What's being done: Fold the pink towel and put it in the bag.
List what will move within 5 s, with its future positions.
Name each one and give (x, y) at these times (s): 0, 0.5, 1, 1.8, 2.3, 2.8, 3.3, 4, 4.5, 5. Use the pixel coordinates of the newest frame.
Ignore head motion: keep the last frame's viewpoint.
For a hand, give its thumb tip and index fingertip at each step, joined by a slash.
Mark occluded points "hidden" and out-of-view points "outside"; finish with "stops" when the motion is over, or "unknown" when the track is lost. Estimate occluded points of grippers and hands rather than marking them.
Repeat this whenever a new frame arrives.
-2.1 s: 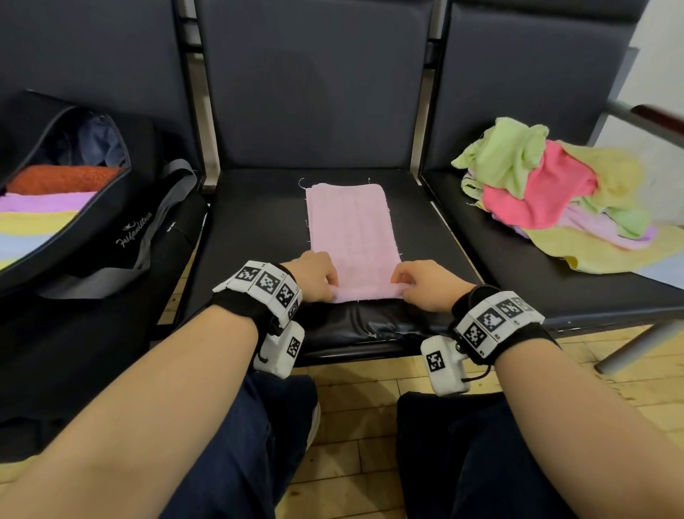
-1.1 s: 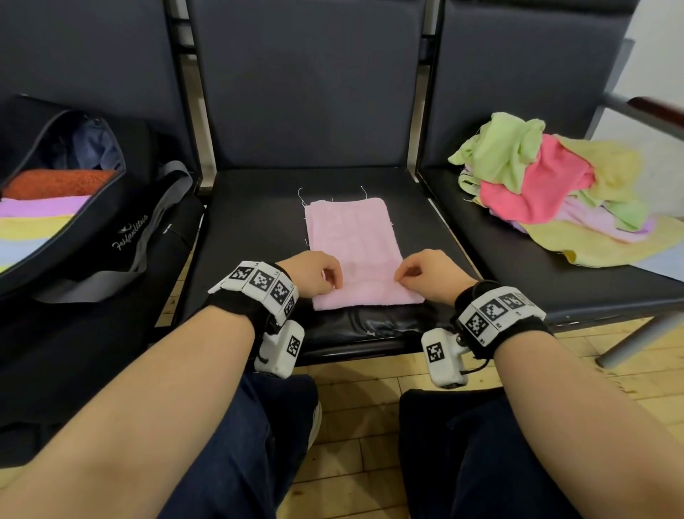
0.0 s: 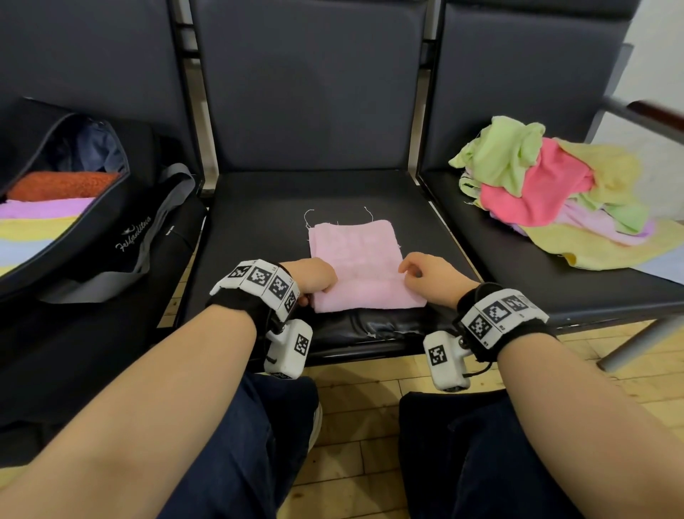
pale pink towel: (362, 265) (361, 264) (362, 263) (370, 289) (371, 283) (374, 298) (373, 292) (374, 285) (372, 277) (374, 250)
left hand: (319, 285)/(322, 291) (343, 287)/(345, 282) (335, 280)/(333, 266) (348, 283)/(345, 283) (344, 306)/(345, 278) (346, 281)/(348, 283) (356, 286)/(347, 279) (343, 274)/(347, 267) (332, 290)/(326, 248) (330, 259)/(331, 231)
right hand: (409, 277)/(400, 273) (401, 290)/(392, 284) (400, 284)/(394, 275) (399, 281)/(397, 286) (400, 304)/(390, 277) (396, 276)/(411, 293) (392, 289)/(402, 290) (400, 272)/(395, 262) (406, 299)/(401, 258) (413, 275)/(415, 241)

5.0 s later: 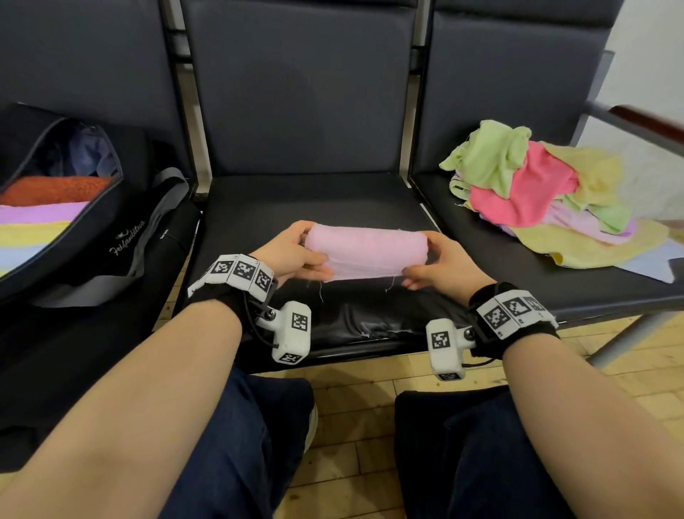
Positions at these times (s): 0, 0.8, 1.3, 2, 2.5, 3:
pale pink towel: (367, 251) (352, 220) (301, 197) outside outside outside
left hand: (324, 261)/(325, 233) (311, 202)/(304, 199) (249, 172)/(239, 169) outside outside outside
right hand: (406, 275)/(407, 242) (390, 213)/(391, 209) (350, 187)/(355, 180) (54, 170)/(70, 162) outside outside/(1, 285)

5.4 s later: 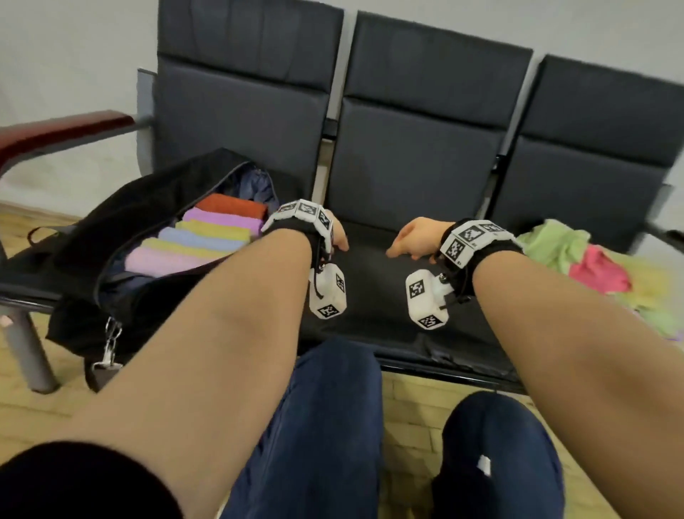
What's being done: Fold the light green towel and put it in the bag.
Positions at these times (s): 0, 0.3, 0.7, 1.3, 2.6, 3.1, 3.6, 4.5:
light green towel: (554, 246) (554, 246) (554, 246) (553, 248) (495, 221) (440, 269) (431, 302) (449, 303)
left hand: (348, 252)/(337, 253) (458, 254)/(444, 247) (526, 250)/(519, 240) (539, 262)/(523, 252) (479, 171)/(478, 172) (409, 238)/(409, 232) (472, 290)/(468, 264) (475, 276)/(468, 274)
right hand: (387, 252)/(396, 252) (504, 269)/(509, 268) (578, 280)/(581, 277) (578, 257)/(587, 249) (575, 200)/(576, 198) (499, 244)/(503, 248) (487, 259)/(484, 261) (478, 275)/(475, 267)

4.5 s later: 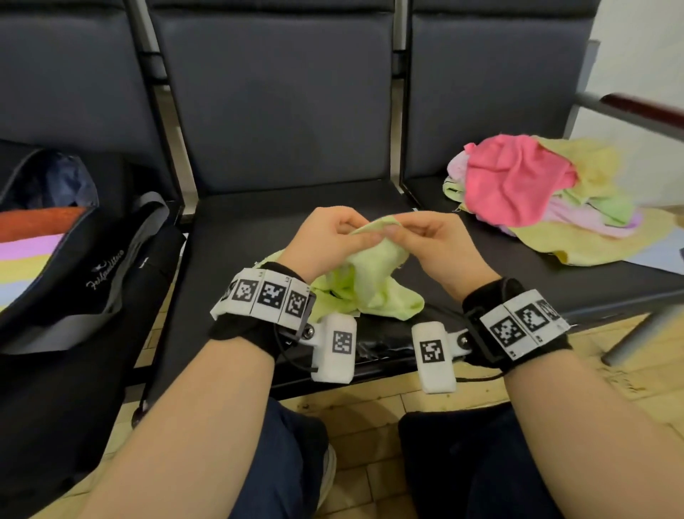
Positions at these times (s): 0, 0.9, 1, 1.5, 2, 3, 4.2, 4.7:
light green towel: (363, 276) (367, 264) (366, 266) (375, 259) (388, 269) (382, 251) (375, 287) (381, 265)
left hand: (382, 232)/(374, 231) (346, 205)/(344, 214) (359, 210)/(362, 220) (329, 227)/(343, 222) (401, 233)/(394, 218) (305, 216)/(311, 213) (390, 237)/(373, 269) (333, 224)/(350, 225)
right hand: (386, 230)/(379, 220) (407, 211)/(410, 209) (382, 223)/(384, 220) (408, 204)/(412, 203) (395, 206)/(402, 209) (437, 189)/(444, 192) (372, 263)/(386, 255) (399, 221)/(413, 222)

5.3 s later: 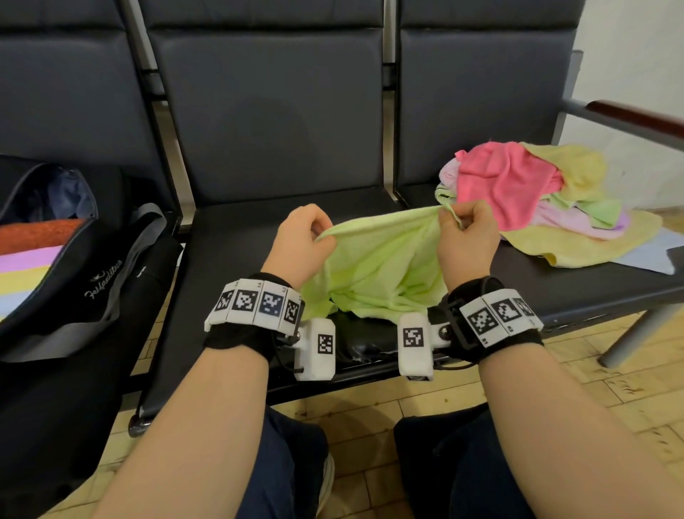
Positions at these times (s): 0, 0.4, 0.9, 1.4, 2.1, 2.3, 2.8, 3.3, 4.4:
light green towel: (379, 264) (380, 266) (362, 282) (371, 278) (368, 269) (358, 268) (360, 279) (361, 282) (353, 279)
left hand: (327, 235)/(332, 230) (356, 240)/(357, 233) (354, 236)/(361, 228) (347, 249)/(353, 243) (324, 204)/(320, 211) (325, 191)/(324, 200) (358, 221)/(366, 218) (359, 223)/(372, 224) (352, 221)/(360, 223)
right hand: (445, 208)/(449, 215) (446, 216)/(450, 223) (365, 265)/(373, 257) (381, 231)/(386, 231) (434, 211)/(444, 218) (394, 222)/(418, 221) (370, 227)/(368, 217) (371, 227)/(374, 221) (365, 243)/(368, 238)

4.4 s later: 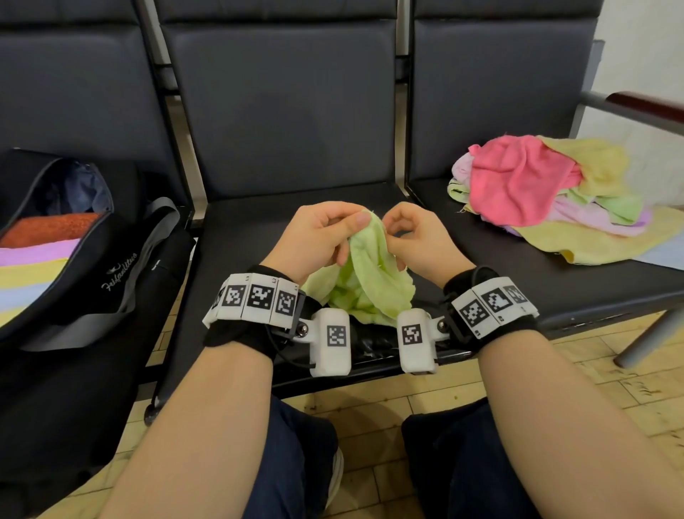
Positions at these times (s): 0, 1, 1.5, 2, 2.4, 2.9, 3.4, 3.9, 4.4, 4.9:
light green towel: (366, 274) (379, 243) (361, 247) (357, 250) (355, 253) (349, 255) (367, 239) (419, 119) (445, 148) (414, 255)
left hand: (365, 215)/(374, 217) (287, 174)/(296, 170) (276, 178)/(285, 175) (267, 183)/(275, 181) (257, 188)/(266, 190) (246, 194)/(253, 197) (256, 176)/(264, 174) outside outside outside/(322, 40)
right hand: (378, 237)/(381, 232) (493, 242)/(498, 223) (464, 254)/(468, 249) (465, 255)/(459, 246) (477, 255)/(471, 245) (461, 245)/(461, 242) (507, 204)/(513, 201) outside outside (560, 26)/(549, 43)

